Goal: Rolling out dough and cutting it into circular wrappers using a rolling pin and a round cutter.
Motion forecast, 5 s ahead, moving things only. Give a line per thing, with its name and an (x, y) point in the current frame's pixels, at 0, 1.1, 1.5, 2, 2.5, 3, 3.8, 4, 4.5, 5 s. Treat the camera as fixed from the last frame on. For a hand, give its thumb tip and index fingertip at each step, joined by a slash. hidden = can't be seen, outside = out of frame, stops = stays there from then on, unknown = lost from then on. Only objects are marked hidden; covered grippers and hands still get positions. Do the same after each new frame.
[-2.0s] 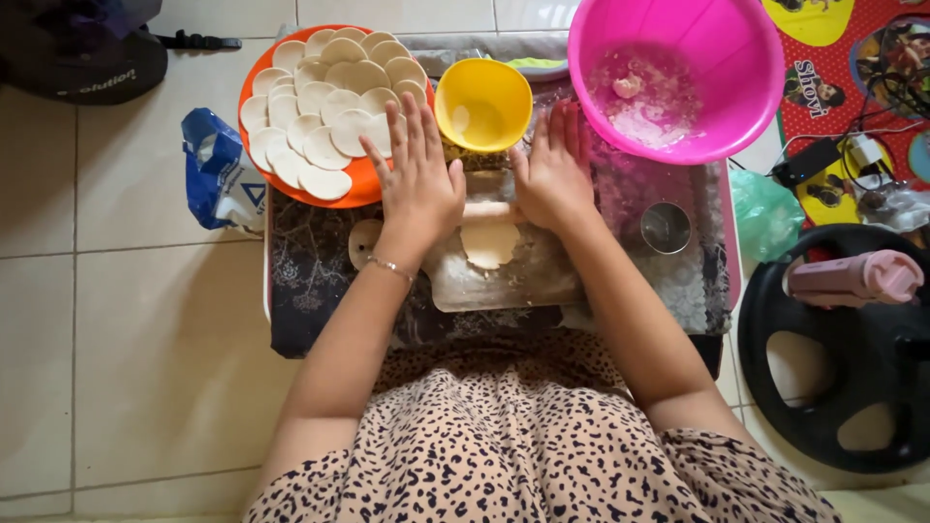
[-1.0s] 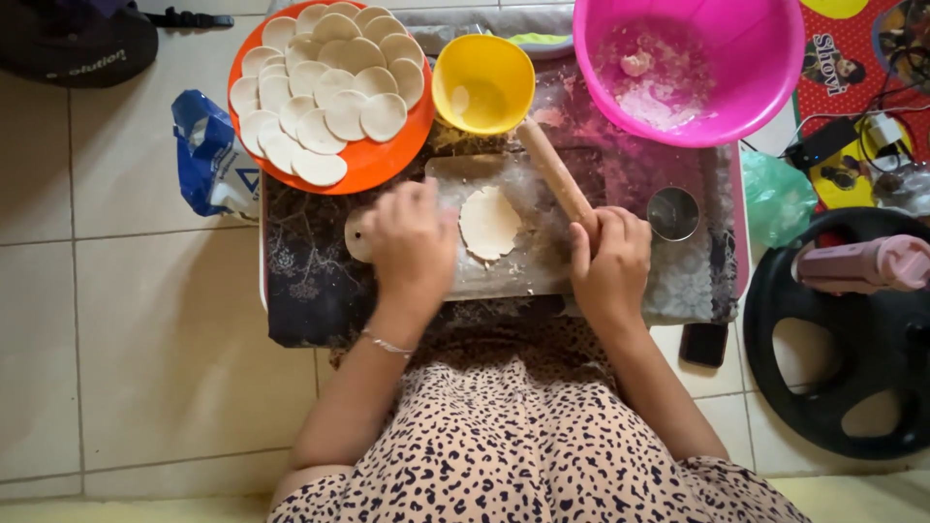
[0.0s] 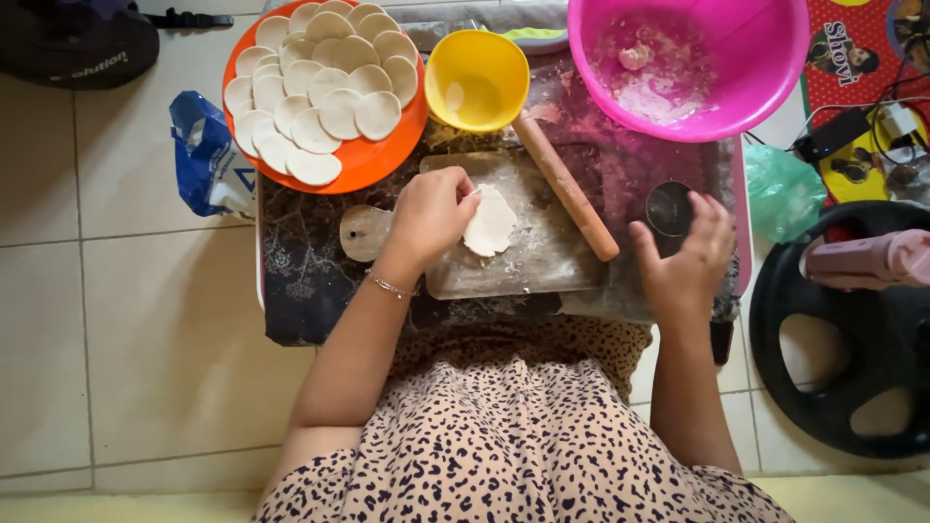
round metal cutter: (670, 209) (487, 220) (490, 222) (483, 221) (482, 222) (485, 219) (568, 191) (587, 196) (575, 214) (558, 207)
flat round dough wrapper: (488, 221) (475, 235) (475, 235) (475, 235) (475, 235) (475, 235) (475, 235) (474, 242) (480, 248) (473, 243)
left hand: (476, 202)/(465, 202) (454, 255)/(453, 192) (459, 255)/(456, 197) (413, 228)/(408, 189) (387, 226)/(383, 196) (382, 226)/(380, 196) (462, 258)/(440, 215) (492, 260)/(464, 218) (494, 273)/(465, 228) (472, 240)/(461, 213)
right hand: (633, 228)/(691, 194) (495, 256)/(486, 179) (497, 256)/(488, 181) (452, 226)/(450, 205) (454, 219)/(457, 215) (462, 213)/(460, 208) (581, 153)/(559, 148) (605, 165)/(591, 155) (576, 189)/(571, 179) (546, 218)/(563, 204)

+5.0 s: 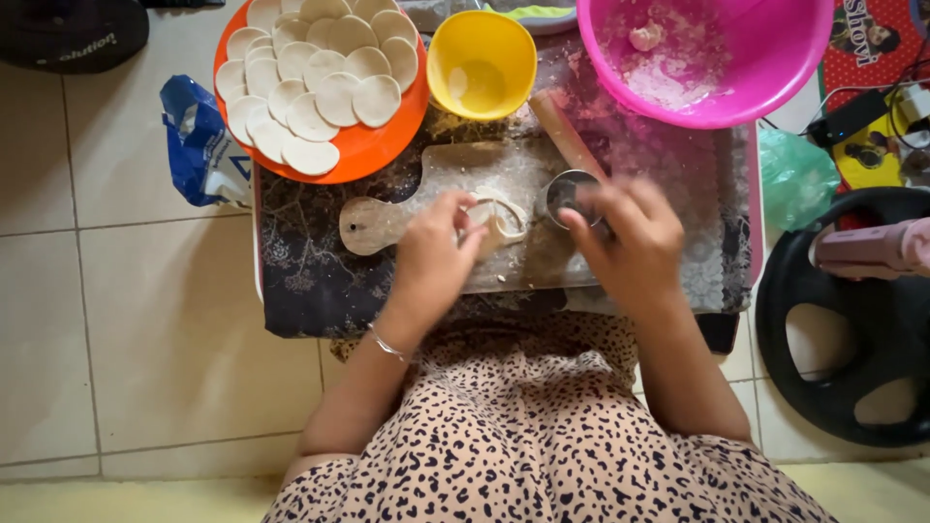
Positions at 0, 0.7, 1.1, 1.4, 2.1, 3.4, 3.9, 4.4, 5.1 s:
round metal cutter: (573, 199) (570, 197) (570, 197) (563, 195) (641, 185) (699, 159) stops
flat round dough wrapper: (485, 235) (322, 158) (350, 134) stops
thin dough trimmings: (506, 216) (506, 216) (506, 216) (506, 216) (523, 226) (520, 219) (521, 211) (517, 207) hidden
small dough lump: (647, 36) (647, 36) (647, 36) (647, 36) (647, 36) hidden hidden (528, 205) (506, 193)
left hand: (482, 232)/(472, 205) (311, 151)/(293, 123) (337, 120)/(340, 108) (353, 125)/(344, 92) (511, 225)/(523, 210) (471, 223)/(483, 190) (503, 230)/(499, 199) (500, 235)/(515, 209) (494, 226)/(503, 187)
right hand: (560, 210)/(578, 196) (459, 264)/(461, 261) (467, 261)/(467, 258) (554, 196)/(557, 182) (626, 216)/(620, 219) (662, 39)/(654, 37) (548, 223)/(541, 204) (529, 223)/(522, 212) (509, 212)/(500, 195)

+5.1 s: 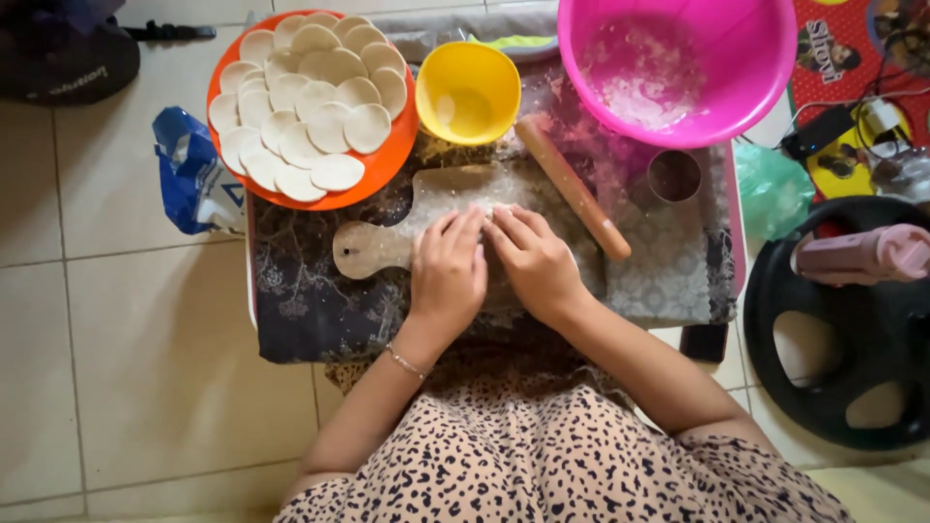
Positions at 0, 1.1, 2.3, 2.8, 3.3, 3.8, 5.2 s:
small dough lump: (487, 218) (450, 211) (420, 224) (493, 203) (574, 180) (520, 196) hidden
left hand: (478, 249)/(486, 211) (446, 177)/(461, 180) (386, 156)/(397, 213) (438, 138)/(511, 152) (460, 170)/(518, 207) (405, 152)/(448, 165) (440, 172)/(468, 193)
right hand: (491, 235)/(482, 219) (513, 227)/(515, 200) (487, 211)/(471, 213) (474, 211)/(470, 156) (593, 122)/(561, 205) (511, 204)/(493, 197) (530, 201)/(517, 187)

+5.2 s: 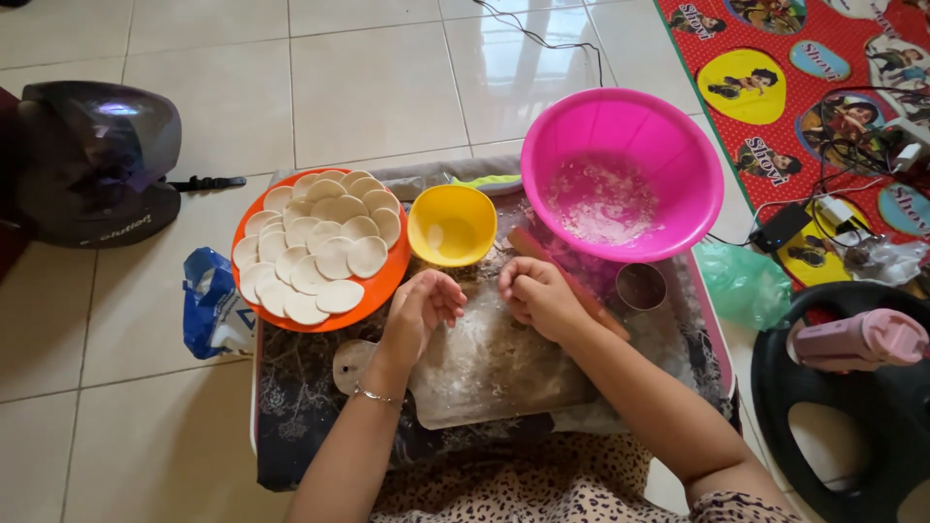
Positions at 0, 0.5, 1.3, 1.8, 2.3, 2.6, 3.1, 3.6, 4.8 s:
left hand: (428, 271)/(456, 287) (428, 269)/(454, 283) (427, 268)/(456, 284) (421, 267)/(448, 278) (443, 274)/(427, 257) (420, 270)/(436, 271) stops
right hand: (512, 290)/(499, 279) (565, 241)/(554, 295) (549, 239)/(549, 293) (506, 261)/(502, 258) (556, 236)/(542, 296) (485, 308)/(476, 268) (487, 295)/(491, 285) (526, 262)/(517, 305) (510, 253)/(502, 265)

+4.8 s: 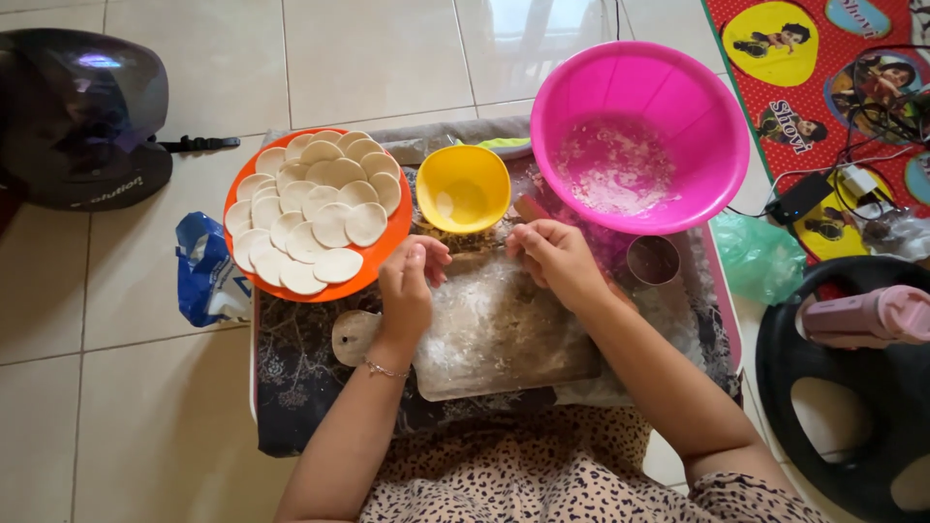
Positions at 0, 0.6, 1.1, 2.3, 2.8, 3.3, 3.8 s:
small yellow bowl: (462, 189) (462, 189) (465, 182) (488, 286) (463, 216) stops
left hand: (417, 245)/(445, 252) (418, 242)/(446, 255) (442, 203)/(428, 216) (450, 298)/(446, 266) (428, 222)/(428, 201) (396, 228)/(391, 220) (521, 382)/(464, 308)
right hand: (522, 228)/(513, 241) (564, 215)/(558, 274) (579, 199)/(569, 255) (539, 271)/(525, 241) (555, 256)/(549, 244) (458, 380)/(427, 331) (588, 376)/(543, 327)

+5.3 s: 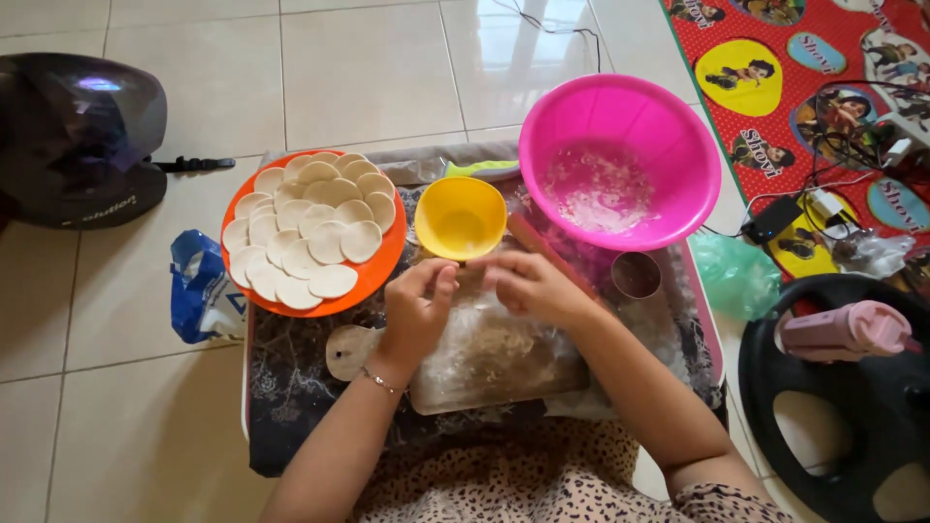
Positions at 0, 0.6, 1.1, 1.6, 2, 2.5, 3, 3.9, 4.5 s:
right hand: (490, 274)/(478, 276) (494, 244)/(488, 269) (516, 232)/(512, 280) (542, 219)/(535, 278) (485, 276)/(487, 282) (538, 220)/(533, 278) (503, 257)/(491, 248) (516, 241)/(505, 259) (515, 255)/(494, 250)

